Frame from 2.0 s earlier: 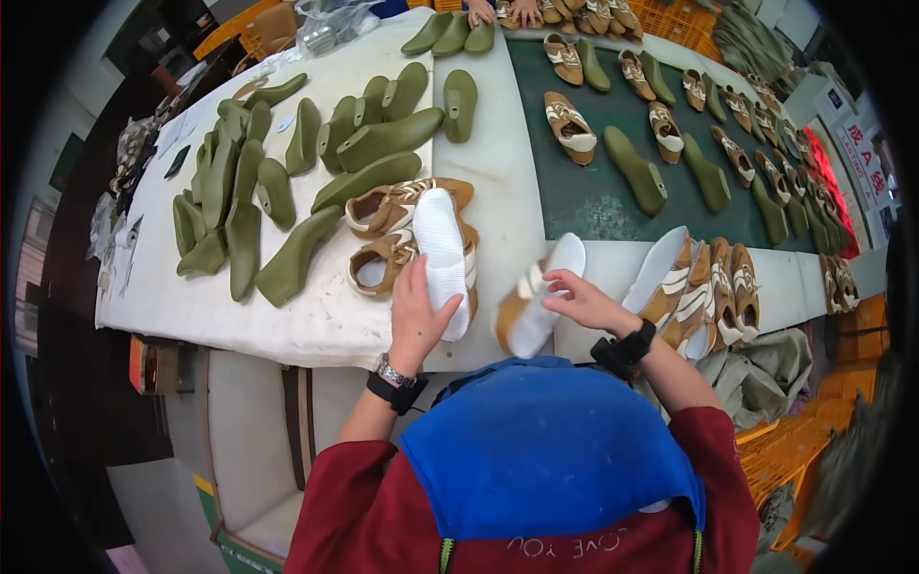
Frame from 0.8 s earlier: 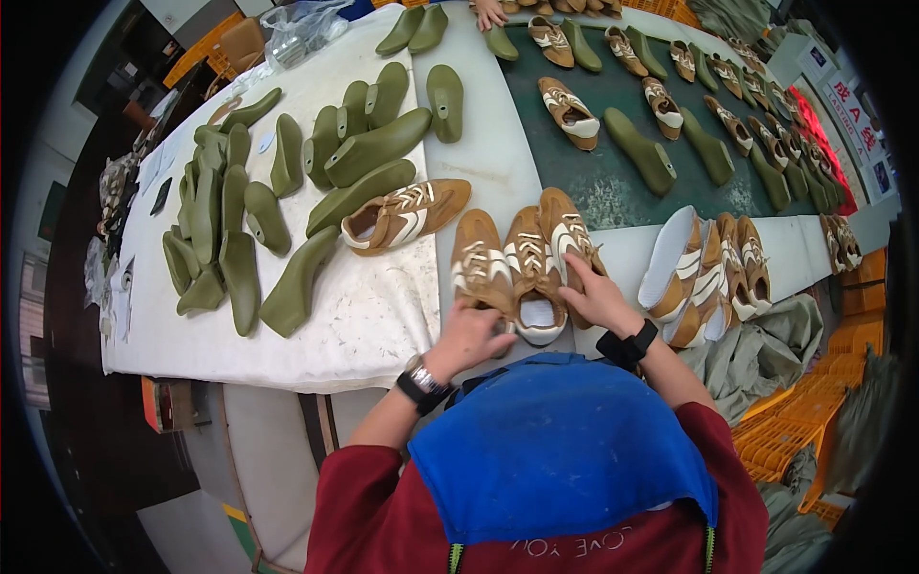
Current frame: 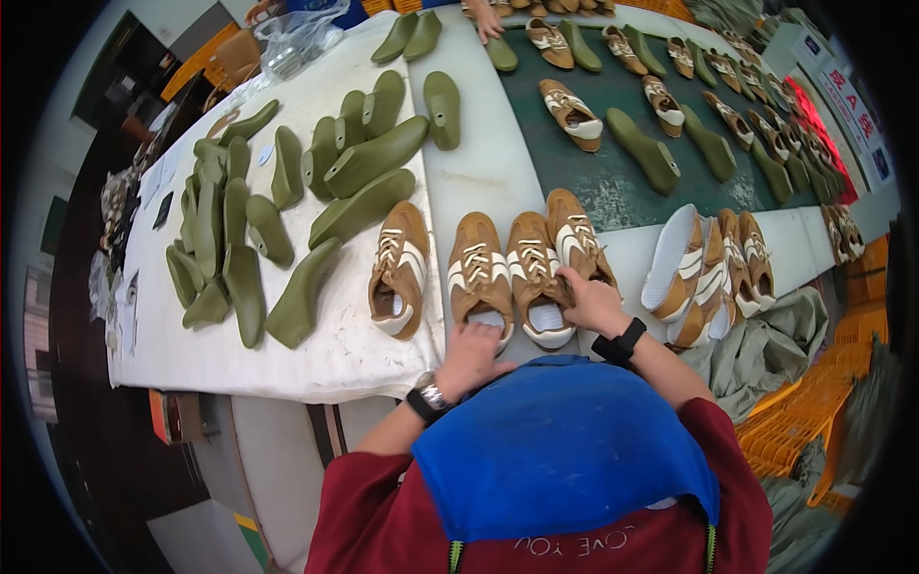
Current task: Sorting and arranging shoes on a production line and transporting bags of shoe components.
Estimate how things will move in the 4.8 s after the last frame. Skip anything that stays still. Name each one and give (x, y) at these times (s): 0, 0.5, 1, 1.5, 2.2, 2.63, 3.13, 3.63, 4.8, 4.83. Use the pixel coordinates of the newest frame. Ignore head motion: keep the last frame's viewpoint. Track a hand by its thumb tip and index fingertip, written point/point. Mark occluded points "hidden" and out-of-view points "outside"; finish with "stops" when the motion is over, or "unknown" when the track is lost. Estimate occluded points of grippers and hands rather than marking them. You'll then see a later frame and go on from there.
brown sneaker with white stripes: (399, 270) (399, 270) (409, 265) (513, 245) (630, 235) (569, 220) (596, 236) (598, 230) (585, 250) (549, 259)
brown sneaker with white stripes: (480, 278) (421, 78) (429, 78) (429, 78) (429, 78) (429, 78) hidden hidden hidden hidden
brown sneaker with white stripes: (537, 278) (461, 104) (449, 72) (449, 72) (449, 72) (449, 72) hidden hidden hidden hidden
brown sneaker with white stripes: (579, 248) (509, 129) (516, 79) (516, 79) (516, 79) (516, 79) hidden hidden hidden hidden
green plastic shoe last: (362, 207) (362, 207) (362, 207) (362, 207) (362, 207) (362, 207) (368, 207) (413, 223) (651, 162) (651, 162)
left hand: (512, 358)/(500, 332) (403, 120)/(394, 94) (400, 291)/(383, 254) (479, 239)/(481, 231) (586, 232)/(606, 206) (520, 233)/(523, 217) (375, 228)/(356, 199) (412, 251)/(414, 208) (508, 212)/(496, 178) (512, 229)/(500, 194)
right hand: (573, 313)/(562, 276) (480, 103)/(474, 91) (440, 259)/(433, 230) (506, 231)/(502, 212) (594, 226)/(596, 201) (552, 287)/(549, 267) (589, 314)/(594, 303) (585, 307)/(591, 298) (587, 314)/(582, 298) (605, 298)/(604, 282)

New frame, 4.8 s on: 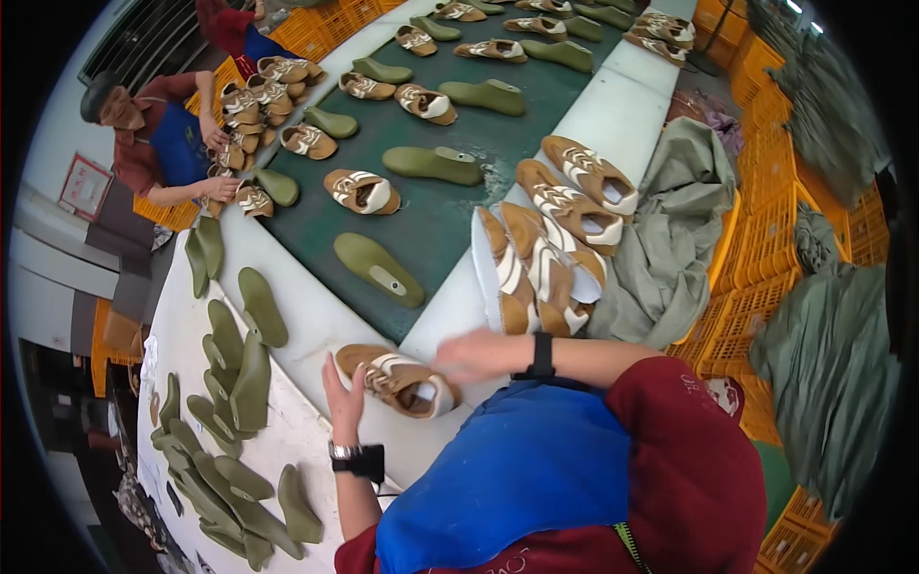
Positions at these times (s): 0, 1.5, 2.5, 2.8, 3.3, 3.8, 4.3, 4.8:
brown sneaker with white stripes: (398, 380) (374, 379) stops
brown sneaker with white stripes: (503, 273) (423, 330) (423, 330) (432, 365) (443, 302) (436, 327) (429, 346) (412, 363)
brown sneaker with white stripes: (544, 273) (544, 273) (502, 302) (486, 313) (406, 384) stops
brown sneaker with white stripes: (579, 265) (579, 265) (579, 265) (579, 265) (579, 265) (579, 265) (579, 265) (537, 257)
left hand: (363, 372)/(333, 355) (401, 353)/(379, 331) (423, 366)/(429, 370) (434, 358)/(439, 355) (435, 320)/(410, 298) (428, 325)/(394, 304) (400, 345)/(384, 329) (416, 362)/(413, 352)
right hand: (461, 374)/(451, 361) (444, 344)/(420, 333) (466, 299)/(453, 281) (523, 292)/(505, 274) (494, 307)/(476, 283) (443, 321)/(434, 314) (464, 338)/(452, 333) (557, 260)/(558, 223)

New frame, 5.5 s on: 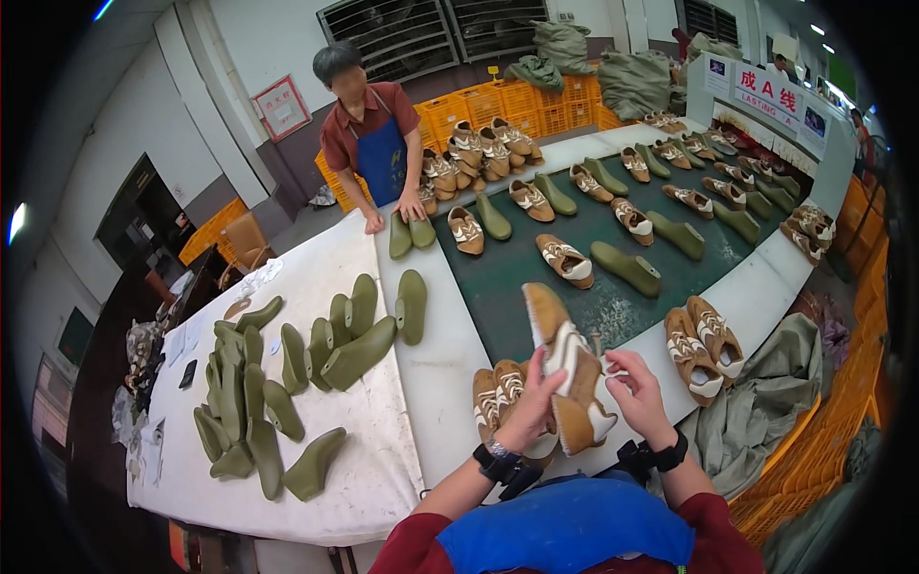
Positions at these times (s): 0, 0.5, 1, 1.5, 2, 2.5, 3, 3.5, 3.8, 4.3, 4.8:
brown sneaker with white stripes: (572, 370) (562, 377) (565, 364) (550, 370) (570, 363) (635, 369) stops
brown sneaker with white stripes: (692, 354) (692, 354) (692, 354) (692, 354) (692, 354) (692, 354) (688, 351) (588, 337) (603, 372) (536, 366) (545, 426)
left hand: (569, 371)/(550, 347) (557, 390)/(551, 355) (533, 355)/(536, 340) (528, 359)/(535, 337) (560, 394)/(570, 391) (483, 411)/(468, 383) (496, 424)/(473, 402) (592, 384)/(575, 349) (566, 394)/(547, 353) (491, 377)/(482, 349) (535, 387)/(533, 376)
right hand: (599, 394)/(602, 357) (575, 386)/(572, 353) (572, 355)/(562, 341) (577, 376)/(569, 376) (602, 346)/(611, 336) (634, 367)/(626, 349) (689, 385)/(691, 375) (588, 419)/(592, 400) (605, 385)/(602, 351) (639, 366)/(642, 338) (724, 381)/(738, 354)

